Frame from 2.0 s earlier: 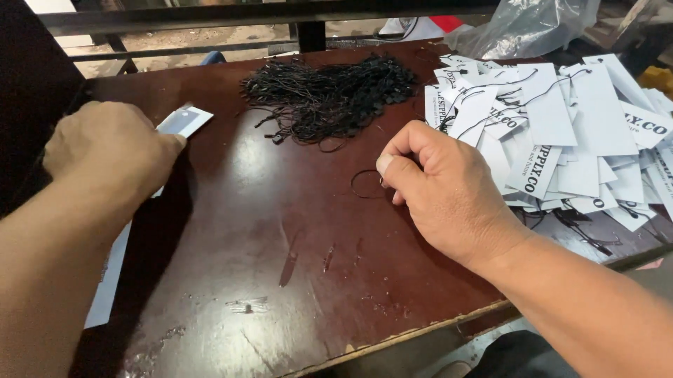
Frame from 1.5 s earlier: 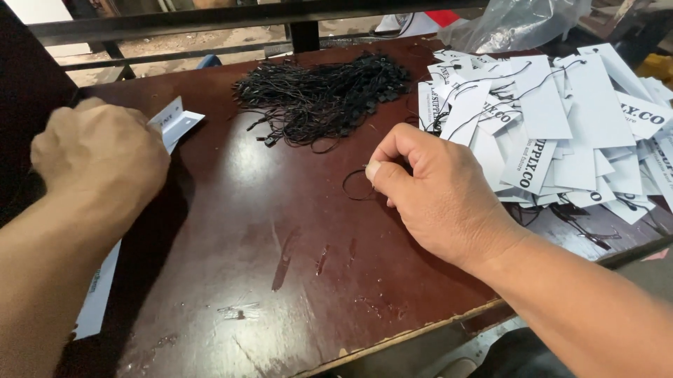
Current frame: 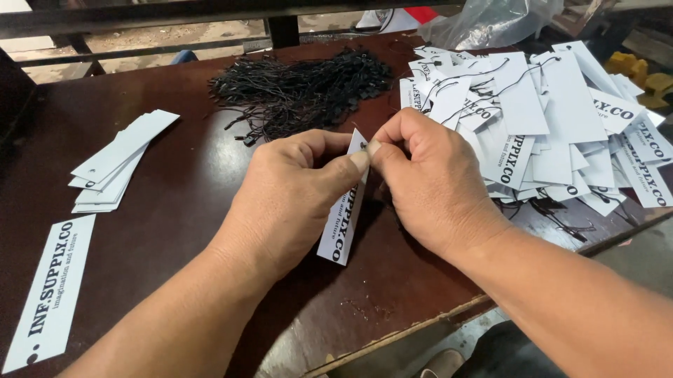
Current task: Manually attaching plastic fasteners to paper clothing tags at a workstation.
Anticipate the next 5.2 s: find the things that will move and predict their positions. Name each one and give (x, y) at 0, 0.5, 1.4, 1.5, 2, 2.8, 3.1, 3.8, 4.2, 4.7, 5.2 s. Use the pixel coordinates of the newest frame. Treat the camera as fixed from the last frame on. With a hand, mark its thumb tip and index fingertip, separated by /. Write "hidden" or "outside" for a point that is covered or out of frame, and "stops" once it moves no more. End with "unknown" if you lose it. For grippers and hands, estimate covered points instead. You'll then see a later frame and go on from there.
white paper clothing tag: (345, 205) (348, 208) (343, 213) (348, 218) (375, 216) (377, 209) (373, 189) (376, 186) (386, 156) (417, 104) (532, 73)
black string fastener: hidden hidden hidden hidden hidden (345, 157) (327, 136) (355, 139) (382, 112) (398, 116) (500, 75)
left hand: (366, 154)/(375, 156) (370, 164)/(380, 157) (352, 152)/(361, 160) (352, 154)/(356, 162) (347, 154)/(344, 171) (329, 148)/(331, 168) (297, 133)/(290, 141) (331, 157)/(332, 152) (292, 158)/(288, 175) (333, 170)/(326, 179) (262, 140)/(277, 141)
right hand: (379, 147)/(377, 160) (382, 153)/(380, 164) (359, 156)/(364, 175) (355, 159)/(362, 178) (352, 154)/(361, 177) (358, 170)/(360, 183) (374, 157)/(374, 167) (372, 156)/(381, 104) (392, 146)/(392, 121) (416, 116)/(457, 56) (528, 69)/(560, 28)

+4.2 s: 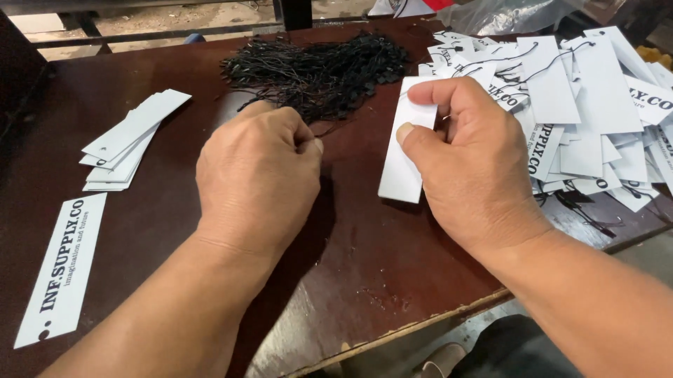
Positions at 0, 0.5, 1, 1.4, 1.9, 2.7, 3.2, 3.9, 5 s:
white paper clothing tag: (406, 142) (443, 86) (564, 60) (565, 66) stops
black string fastener: (404, 94) (422, 99) (529, 62) (563, 66) stops
left hand: (306, 142)/(302, 160) (349, 155)/(341, 164) (276, 121)/(292, 123) (279, 122)/(293, 125) (288, 127)/(300, 133) (318, 132)/(317, 141) (332, 123)/(314, 130) (337, 120)/(332, 120) (318, 114)/(323, 111)
right hand: (412, 131)/(413, 105) (442, 99)/(488, 36) (560, 54)/(597, 10) (438, 88)/(424, 64) (355, 129)/(344, 125) (361, 127)/(349, 124) (357, 130)/(347, 106) (356, 131)/(345, 124) (352, 117)/(361, 119)

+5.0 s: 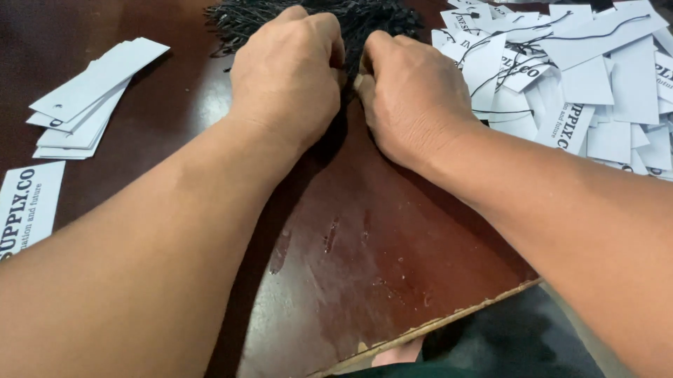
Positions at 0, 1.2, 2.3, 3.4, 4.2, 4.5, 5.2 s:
left hand: (326, 74)/(333, 69) (329, 89)/(348, 90) (352, 86)/(359, 89) (359, 64)/(342, 41) (379, 90)/(340, 48) (379, 89)/(349, 37) (376, 87)/(365, 27)
right hand: (366, 79)/(376, 82) (393, 81)/(363, 82) (370, 79)/(383, 100) (397, 52)/(393, 53) (400, 64)/(389, 62) (398, 65)/(391, 63) (404, 59)/(399, 53)

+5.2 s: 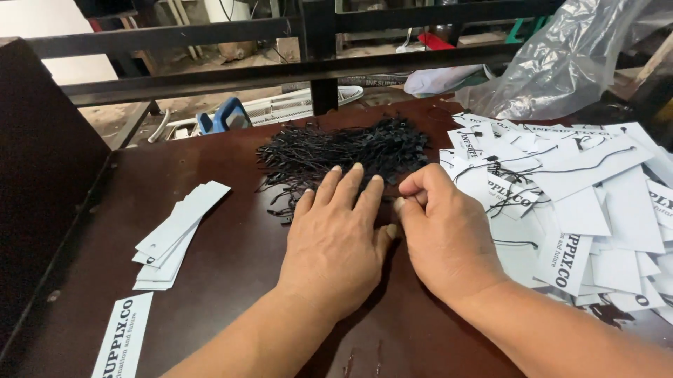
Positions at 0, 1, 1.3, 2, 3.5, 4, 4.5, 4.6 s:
black string fastener: (390, 198) (397, 200) (396, 199) (397, 197) (407, 191) (421, 190) (434, 176) (439, 173)
left hand: (386, 227)/(375, 180) (384, 229)/(371, 197) (390, 227)/(374, 201) (386, 223)/(368, 190) (377, 221)/(365, 193) (377, 220)/(366, 224) (361, 207)/(361, 217) (360, 205)/(362, 216)
right hand: (408, 204)/(404, 197) (418, 203)/(406, 200) (415, 202)/(406, 198) (419, 201)/(416, 195) (434, 191)/(432, 182) (461, 179)/(459, 169) (505, 150)/(502, 139) (513, 149)/(512, 138)

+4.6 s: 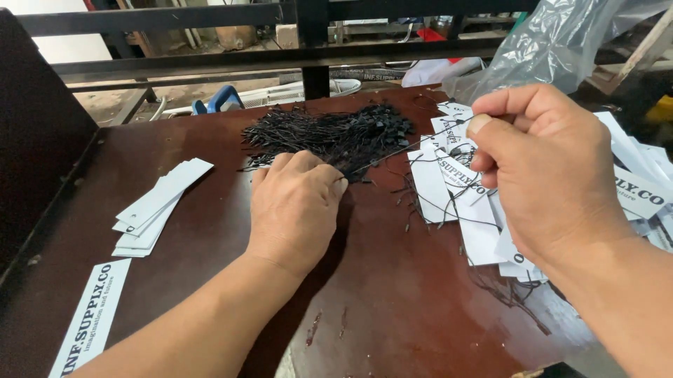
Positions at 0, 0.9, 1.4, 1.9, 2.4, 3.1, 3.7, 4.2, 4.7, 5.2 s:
black string fastener: (407, 148) (422, 154) (424, 151) (378, 218) (356, 212) (311, 234) (321, 230) (330, 289) stops
left hand: (337, 182)/(339, 195) (320, 178)/(327, 177) (311, 175)/(317, 177) (326, 204)/(332, 206) (328, 221)/(334, 224) (321, 220)/(286, 227) (313, 226)/(311, 223) (310, 234)/(318, 220) (305, 216)/(313, 211) (146, 205)/(130, 210)
right hand: (474, 124)/(474, 113) (506, 140)/(505, 129) (530, 134)/(534, 124) (434, 220)/(420, 213) (369, 223)/(354, 202) (306, 247)/(303, 249) (325, 239)/(322, 237) (315, 251)/(319, 254) (321, 250)/(328, 262) (326, 243)/(334, 265)

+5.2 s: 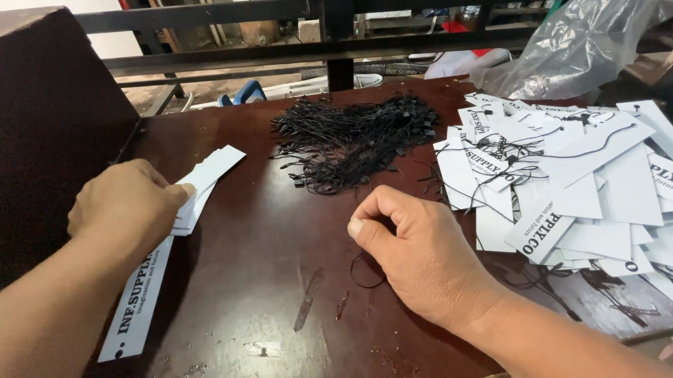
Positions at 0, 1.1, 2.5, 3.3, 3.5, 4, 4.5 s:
white paper clothing tag: (208, 172) (334, 196) (354, 239) (356, 244) (360, 241) (359, 241) (358, 232)
black string fastener: (363, 269) (380, 253) (394, 271) (386, 280) (387, 278) (378, 278) (340, 180)
left hand: (186, 187)/(172, 191) (282, 195)/(310, 181) (385, 193)/(398, 191) (361, 181)/(351, 192) (363, 185)/(357, 198) (360, 190)/(354, 209) (311, 170)/(313, 181)
right hand: (356, 223)/(364, 245) (392, 192)/(388, 200) (389, 194)/(387, 205) (375, 218)/(360, 209) (383, 215)/(366, 203) (387, 220)/(373, 204) (382, 204)/(379, 206)

